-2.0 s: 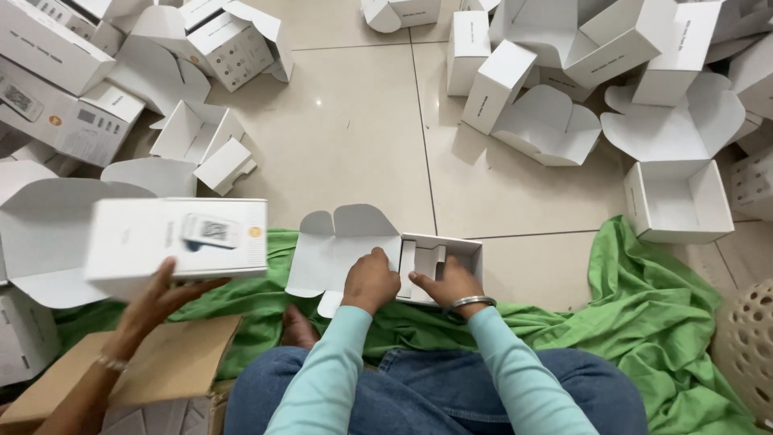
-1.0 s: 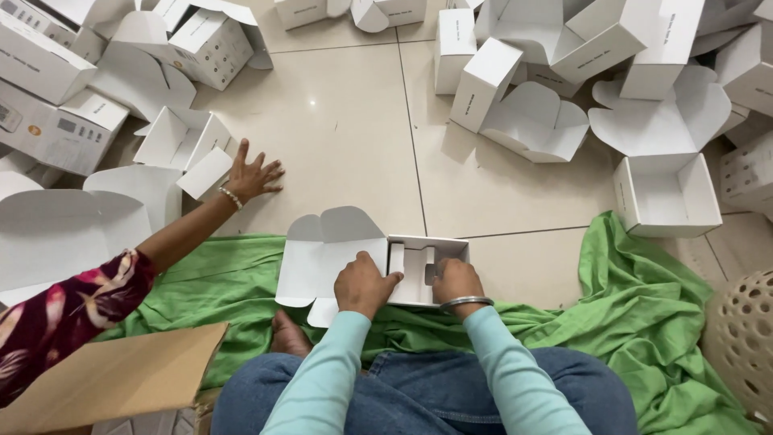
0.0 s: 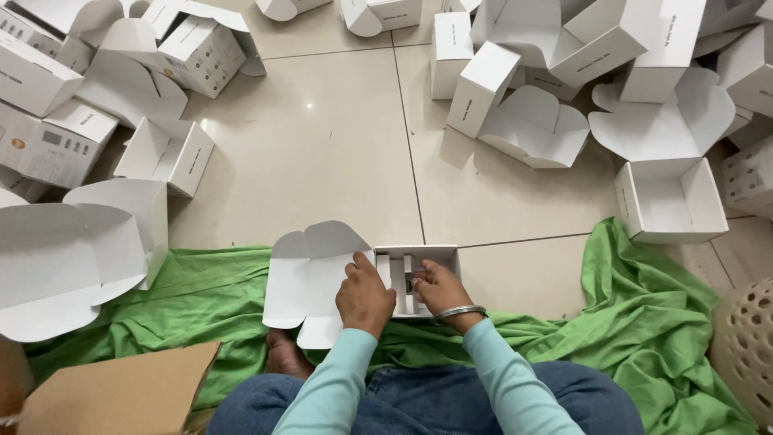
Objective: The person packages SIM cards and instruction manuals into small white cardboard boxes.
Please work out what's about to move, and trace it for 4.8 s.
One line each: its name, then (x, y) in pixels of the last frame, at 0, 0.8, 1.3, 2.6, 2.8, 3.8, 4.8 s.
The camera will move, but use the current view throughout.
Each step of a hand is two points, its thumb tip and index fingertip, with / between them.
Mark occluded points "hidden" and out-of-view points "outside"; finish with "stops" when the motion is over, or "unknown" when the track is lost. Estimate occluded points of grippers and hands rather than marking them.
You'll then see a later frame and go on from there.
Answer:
white cardboard product box: (396, 280) (391, 275) (403, 289) (388, 277) (394, 278) (433, 253) (433, 253)
slotted white cardboard tray insert: (401, 280) (405, 270) (430, 288) (398, 278) (396, 275) (412, 265) (412, 265)
beige perforated laundry basket: (746, 350) (746, 350) (746, 350) (746, 350) (746, 350) outside outside
left hand: (391, 292)/(355, 256) (394, 244)/(392, 258) (423, 263)/(430, 274) (390, 284)/(365, 282) (383, 284)/(371, 277) unknown
right hand: (414, 278)/(420, 260) (411, 278)/(424, 250) (464, 287)/(493, 251) (415, 283)/(424, 265) (405, 294)/(411, 272) unknown

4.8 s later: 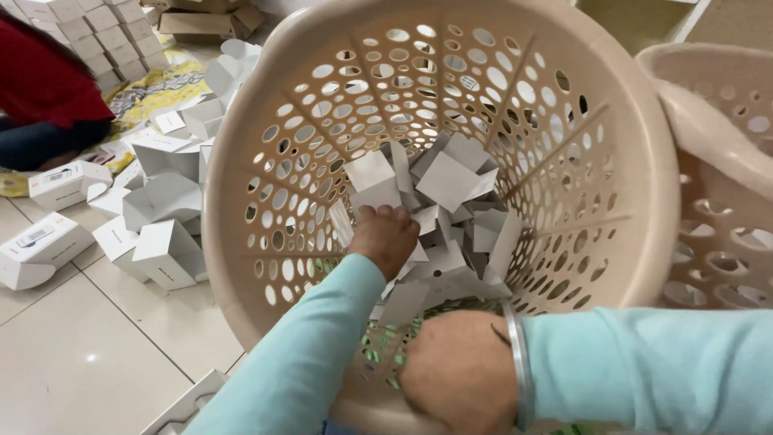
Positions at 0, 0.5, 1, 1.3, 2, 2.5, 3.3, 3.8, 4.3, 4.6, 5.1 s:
white cardboard product box: (191, 408) (191, 408) (191, 408) (191, 408) (191, 408) outside outside outside outside outside outside
folded white cardboard insert with holes: hidden (402, 239) (394, 93) (247, 213) outside outside outside outside outside outside outside
beige perforated laundry basket: (441, 205) (479, 194) (504, 188) (399, 325) stops
left hand: (398, 248)/(404, 233) (383, 199)/(381, 208) (329, 131)/(332, 137) (186, 287)/(206, 277) outside outside outside outside outside outside outside
right hand: (453, 434)/(460, 397) (464, 363)/(482, 349) (466, 218)/(491, 143) (319, 280)/(317, 173) outside/(121, 423) outside/(144, 402) outside outside/(139, 429) outside outside outside

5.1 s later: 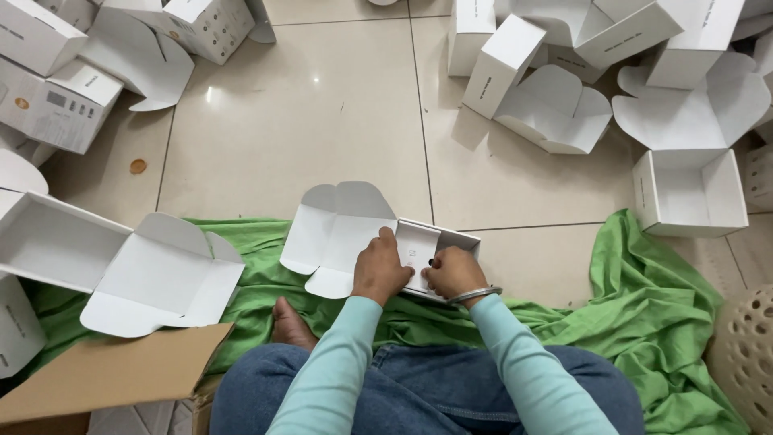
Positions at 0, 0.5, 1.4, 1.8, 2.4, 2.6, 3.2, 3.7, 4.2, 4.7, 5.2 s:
white cardboard product box: (413, 254) (414, 241) (416, 229) (407, 226) (409, 233) (411, 244) (417, 239) (422, 241) (422, 246) (418, 244) (415, 234)
folded white cardboard insert with holes: (417, 251) (419, 237) (416, 227) (409, 219) (407, 235) (408, 239) (411, 256) (413, 266) hidden hidden hidden
left hand: (411, 267)/(389, 241) (432, 273)/(404, 275) (411, 223)/(374, 203) (353, 166)/(368, 175) (359, 182)/(373, 185) (352, 173)/(379, 193) (373, 180)/(394, 209) (389, 183)/(396, 209) (395, 201)/(396, 218) (398, 229)/(384, 230) (410, 256)/(398, 237)
right hand: (424, 270)/(433, 275) (457, 229)/(456, 216) (471, 199)/(457, 212) (482, 186)/(451, 193) (461, 195)/(450, 197) (475, 197)/(454, 213) (485, 199)/(458, 216) (493, 199)/(461, 213) (468, 212)/(453, 228) (450, 225)/(450, 235) (439, 244)/(447, 235)

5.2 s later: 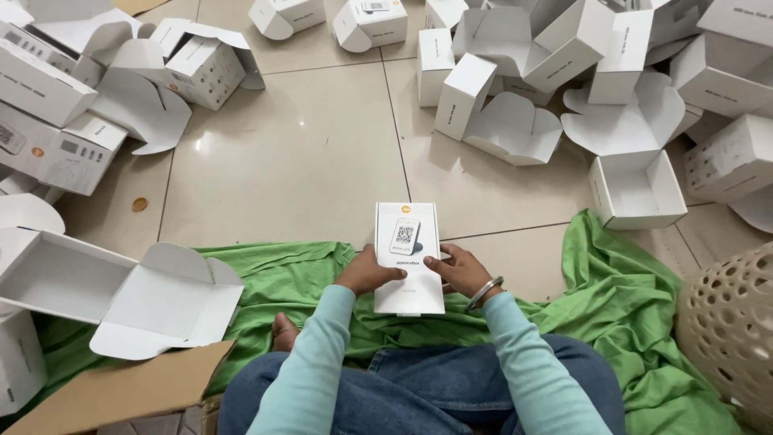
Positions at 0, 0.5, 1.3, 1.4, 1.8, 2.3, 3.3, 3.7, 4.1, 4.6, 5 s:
white cardboard product box: (407, 254) (410, 228) (379, 220) (369, 223) (296, 14) stops
white cardboard product box: (94, 285) (94, 285) (94, 285) (94, 285) (94, 285) (94, 285) (94, 285) (110, 279) (159, 242) (426, 238) (419, 242)
left hand: (402, 270)/(390, 254) (392, 266)/(378, 228) (382, 246)/(348, 199) (374, 256)/(342, 202) (321, 168)/(284, 142) (338, 135)/(321, 129) (73, 333)/(69, 341) (136, 330)/(120, 335) (124, 261)/(122, 246) (383, 200)/(389, 195) (392, 201)/(394, 188)
right hand: (428, 256)/(435, 248) (429, 254)/(441, 217) (384, 237)/(395, 193) (375, 251)/(380, 209) (374, 151)/(386, 117) (344, 134)/(348, 111) (122, 343)/(132, 333) (176, 343)/(163, 329) (198, 295)/(178, 263) (452, 261)/(436, 228) (443, 288)/(437, 260)

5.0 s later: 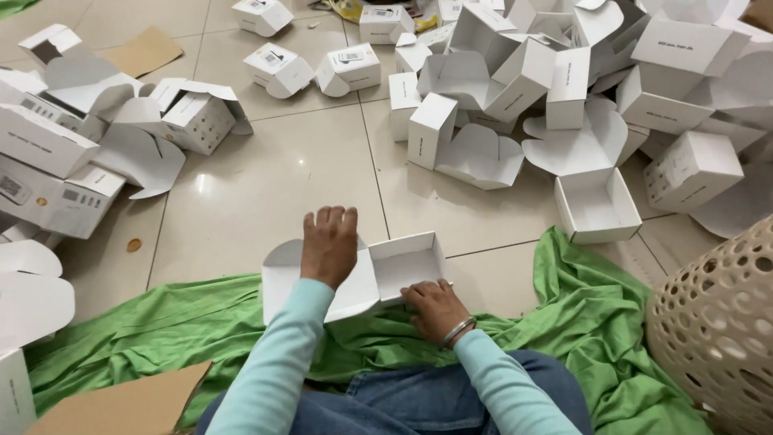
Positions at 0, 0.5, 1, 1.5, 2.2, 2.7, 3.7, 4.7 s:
white cardboard product box: (386, 271) (371, 273) (365, 278) (365, 279) (249, 347) stops
left hand: (352, 233)/(353, 220) (369, 293)/(365, 295) (377, 284)/(371, 288) (368, 278)/(362, 287) outside outside outside outside
right hand: (412, 315)/(404, 287) (410, 302)/(398, 296) (397, 311)/(388, 304) (398, 308)/(393, 307) outside outside outside outside

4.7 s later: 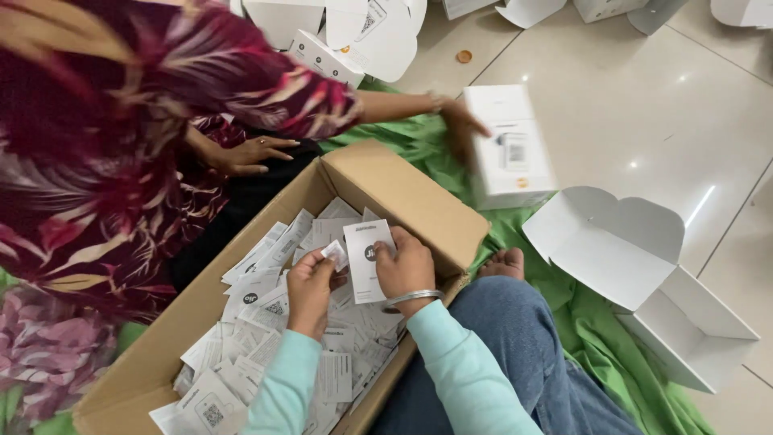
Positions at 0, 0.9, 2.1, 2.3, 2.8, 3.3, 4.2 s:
white Jio instruction manual: (368, 260) (367, 264) (377, 248) (384, 243) (356, 264) (431, 270) (756, 368)
small white SIM packet: (335, 254) hidden (378, 244) (383, 240) (370, 263) (441, 263) outside
white QR code leaflet: hidden hidden (286, 234) (321, 259) (346, 268) (421, 275) (750, 377)
left hand: (333, 255)/(338, 249) (308, 261)/(283, 238) (288, 250)/(291, 240) (308, 253)/(315, 241) (350, 259)/(353, 248) (432, 250)/(438, 233) (761, 327)/(753, 336)
right hand: (380, 241)/(382, 236) (377, 275)/(379, 254) (383, 238)/(379, 229) (390, 236)/(385, 224) (367, 258)/(367, 241) (448, 264)/(443, 250) (770, 380)/(757, 371)

